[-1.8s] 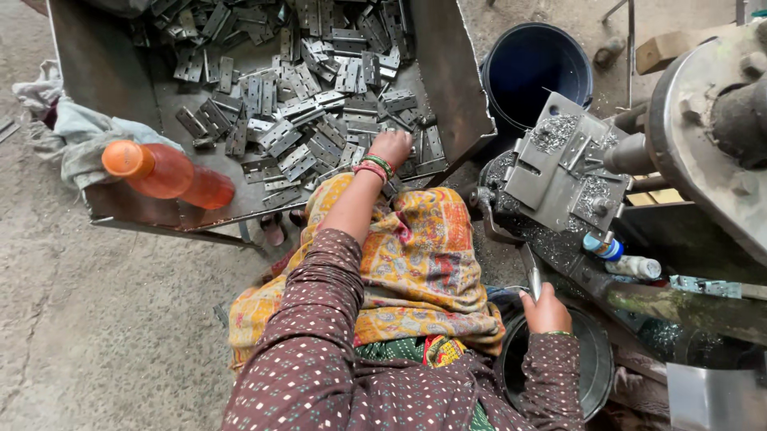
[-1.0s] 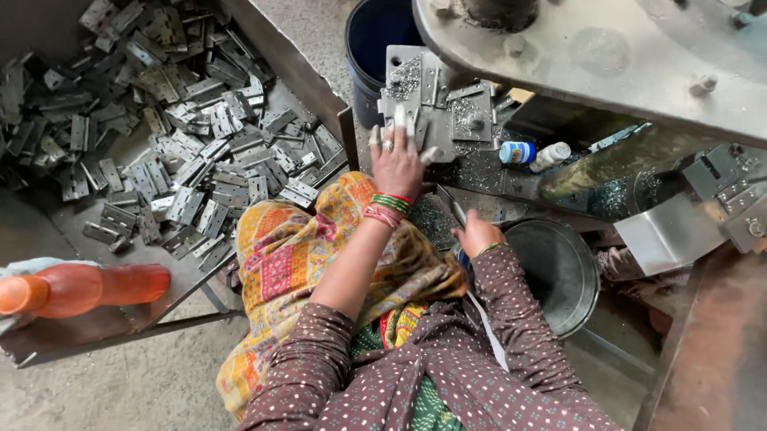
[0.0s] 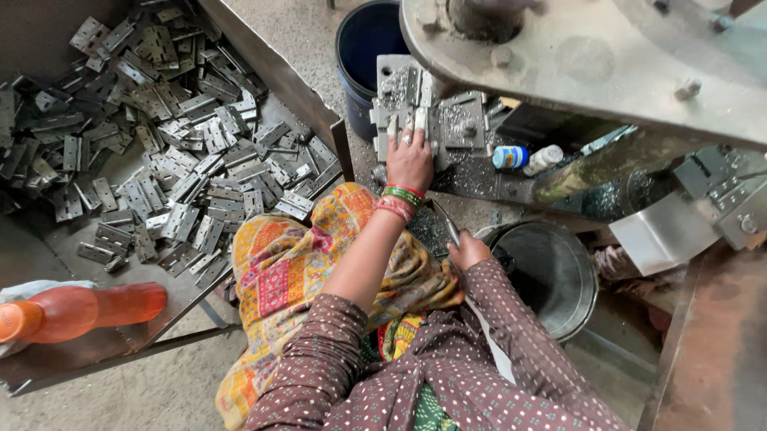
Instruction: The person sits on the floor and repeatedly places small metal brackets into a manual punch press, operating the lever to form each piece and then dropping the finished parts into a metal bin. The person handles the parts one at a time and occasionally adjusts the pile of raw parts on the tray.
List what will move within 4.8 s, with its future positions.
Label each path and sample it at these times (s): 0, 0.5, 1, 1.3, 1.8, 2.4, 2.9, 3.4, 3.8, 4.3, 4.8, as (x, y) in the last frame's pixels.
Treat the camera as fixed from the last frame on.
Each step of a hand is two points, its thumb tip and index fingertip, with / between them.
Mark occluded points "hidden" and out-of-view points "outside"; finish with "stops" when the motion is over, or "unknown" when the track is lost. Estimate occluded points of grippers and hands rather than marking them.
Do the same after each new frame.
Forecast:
small steel hinge: (419, 119) (419, 114) (418, 110) (420, 94) (420, 93) (420, 94) (423, 131) (419, 122) (425, 139) (419, 121) (421, 119)
left hand: (425, 149)/(422, 143) (426, 143)/(423, 137) (423, 145)/(422, 141) (424, 126)/(422, 125) (422, 125)/(422, 126) (421, 127)/(420, 130) (429, 154)/(422, 151) (421, 141)/(422, 129) (425, 166)/(416, 150) (423, 148)/(421, 141) (424, 148)/(422, 144)

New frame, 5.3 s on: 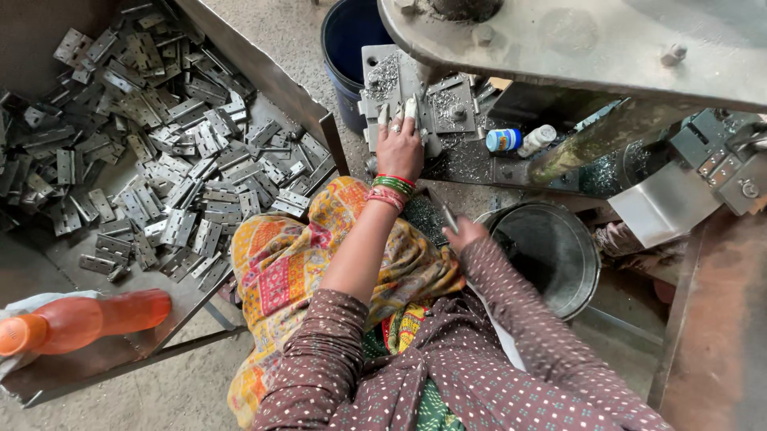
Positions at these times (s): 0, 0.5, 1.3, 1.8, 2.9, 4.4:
metal press lever handle: (446, 214) (448, 204) (445, 218) (465, 199) (448, 199) (448, 203)
small steel hinge: (411, 109) (410, 91) (408, 84) (410, 80) (410, 80) hidden
small steel hinge: hidden hidden hidden hidden (408, 135) (412, 109)
left hand: (416, 138)/(414, 133) (416, 123)/(414, 120) (416, 116)/(416, 116) (310, 182)/(293, 170) (410, 155)/(397, 135) (421, 135)/(418, 133)
right hand: (443, 227)/(456, 226) (445, 228)/(461, 221) (441, 226)/(456, 220) (466, 221)/(483, 210) (451, 223)/(468, 212) (445, 226)/(463, 217)

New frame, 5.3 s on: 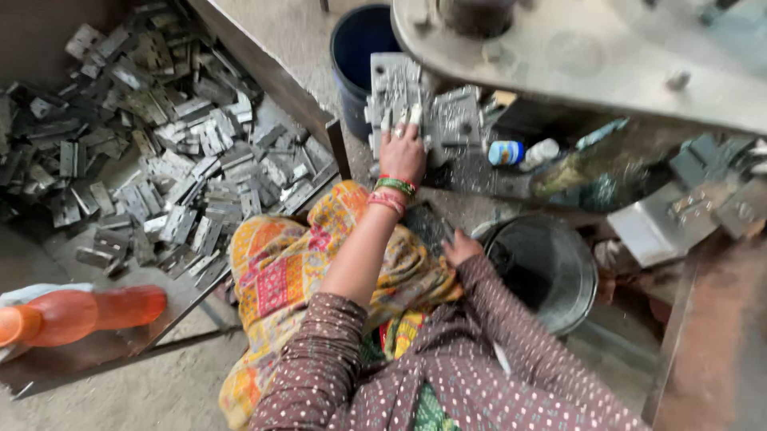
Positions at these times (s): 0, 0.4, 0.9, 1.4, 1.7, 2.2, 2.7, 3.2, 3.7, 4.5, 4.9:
metal press lever handle: (443, 225) (445, 224) (446, 220) (445, 222) (448, 207) (445, 207) (446, 208) (442, 226) (443, 226) (442, 221) (450, 198)
small steel hinge: (413, 111) (414, 94) (416, 92) (417, 95) (419, 147) (409, 132) (418, 129) (415, 118) (415, 106) (417, 92) (417, 92)
left hand: (420, 142)/(418, 140) (415, 130)/(415, 132) (415, 124)/(415, 124) (414, 127)/(414, 128) (425, 173)/(424, 157) (419, 143)/(417, 130) (421, 153)/(419, 147) (419, 146)/(418, 143) (418, 137)/(417, 137) (414, 157)/(409, 154) (312, 198)/(288, 194)
right hand: (437, 237)/(452, 230) (443, 236)/(453, 229) (441, 236)/(455, 233) (440, 237)/(455, 231) (446, 217)/(460, 205) (446, 220)/(458, 209) (446, 222)/(459, 206) (438, 240)/(451, 228) (438, 241)/(452, 234) (441, 240)/(457, 234) (449, 222)/(470, 209)

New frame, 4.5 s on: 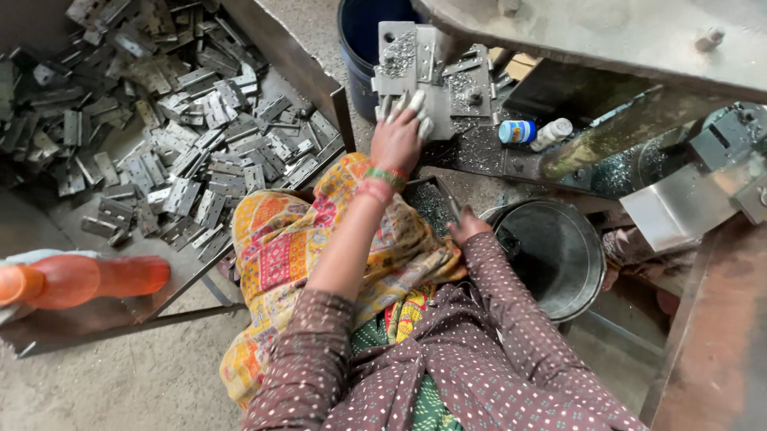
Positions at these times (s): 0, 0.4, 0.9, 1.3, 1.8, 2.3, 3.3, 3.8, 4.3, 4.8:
metal press lever handle: (448, 200) (457, 177) (464, 171) (476, 177) (470, 176) (454, 185) (456, 198) (456, 190) stops
small steel hinge: hidden hidden hidden (255, 166) (257, 162) (417, 102) (426, 80) (425, 81) (425, 82) (428, 87)
left hand: (421, 130)/(416, 127) (316, 171)/(291, 167) (293, 179)/(277, 163) (264, 168)/(258, 164) (253, 161)/(233, 151) (422, 113)/(412, 98) (431, 109)/(429, 100) (431, 110)/(429, 104) (429, 114)/(427, 109) (431, 120)/(429, 120)
right hand: (447, 220)/(463, 214) (455, 201)/(477, 188) (464, 193)/(487, 183) (477, 198)/(498, 188) (472, 199)/(492, 189) (452, 208)/(473, 200) (455, 217)/(470, 212) (453, 213)/(471, 206) stops

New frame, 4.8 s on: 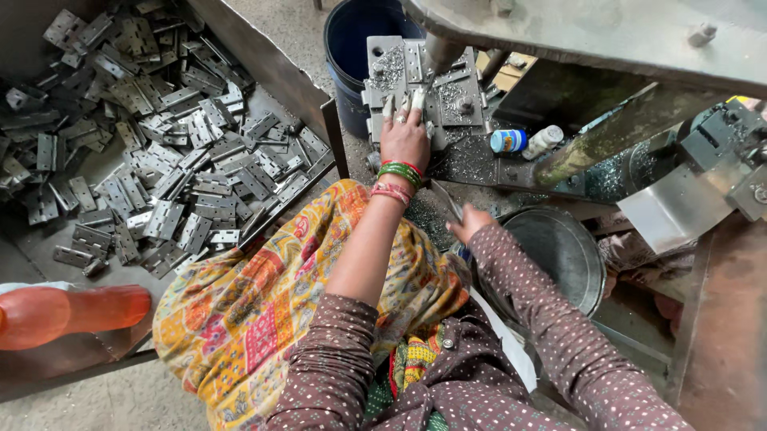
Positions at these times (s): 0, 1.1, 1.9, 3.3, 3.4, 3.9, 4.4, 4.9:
metal press lever handle: (449, 202) (442, 217) (450, 210) (477, 196) (470, 192) (460, 193) (458, 192) (451, 213)
small steel hinge: (417, 99) (416, 97) (414, 87) (412, 113) (395, 105) (426, 116) (420, 105) (418, 100)
left hand: (422, 131)/(419, 132) (420, 134)/(418, 134) (416, 122)/(415, 122) (397, 134)/(399, 118) (386, 134)/(385, 109) (421, 152)/(414, 132) (420, 134)/(416, 130) (419, 128)/(417, 124)
right hand: (444, 224)/(464, 218) (438, 229)/(452, 222) (442, 233)/(458, 224) (448, 209)/(462, 196) (450, 207)/(463, 196) (462, 208)/(469, 194) (457, 211)/(469, 197) (443, 240)/(463, 227)

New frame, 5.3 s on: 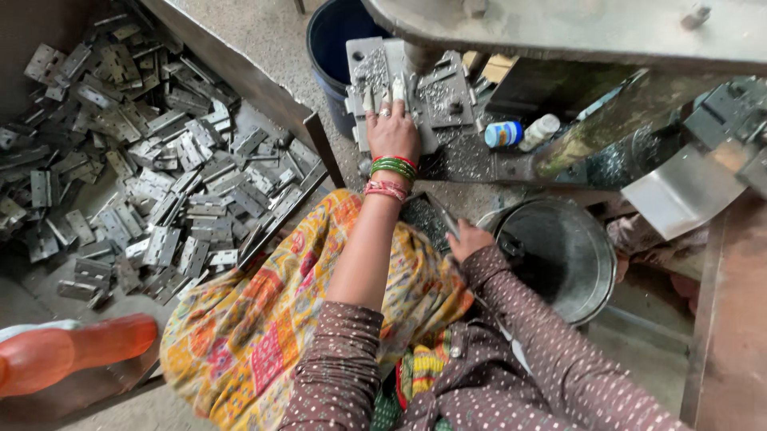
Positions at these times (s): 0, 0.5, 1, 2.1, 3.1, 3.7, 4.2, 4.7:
metal press lever handle: (446, 219) (443, 218) (468, 194) (468, 194) (468, 194) (451, 186) (447, 188) (450, 209)
small steel hinge: (400, 91) (398, 77) (398, 70) stops
small steel hinge: hidden hidden hidden hidden (157, 246) (318, 179) (408, 131) (403, 100)
left hand: (408, 120)/(406, 116) (405, 112)/(405, 113) (301, 231)/(292, 216) (228, 268)/(186, 260) (179, 230)/(175, 229) (304, 188)/(296, 166) (423, 160)/(413, 145) (414, 130)/(411, 124)
right hand: (445, 234)/(460, 223) (443, 233)/(459, 227) (481, 262)/(488, 242) (467, 300)/(464, 281) (467, 285)/(462, 274) (452, 206)/(461, 167) (454, 220)/(475, 200) (453, 229)/(467, 212)

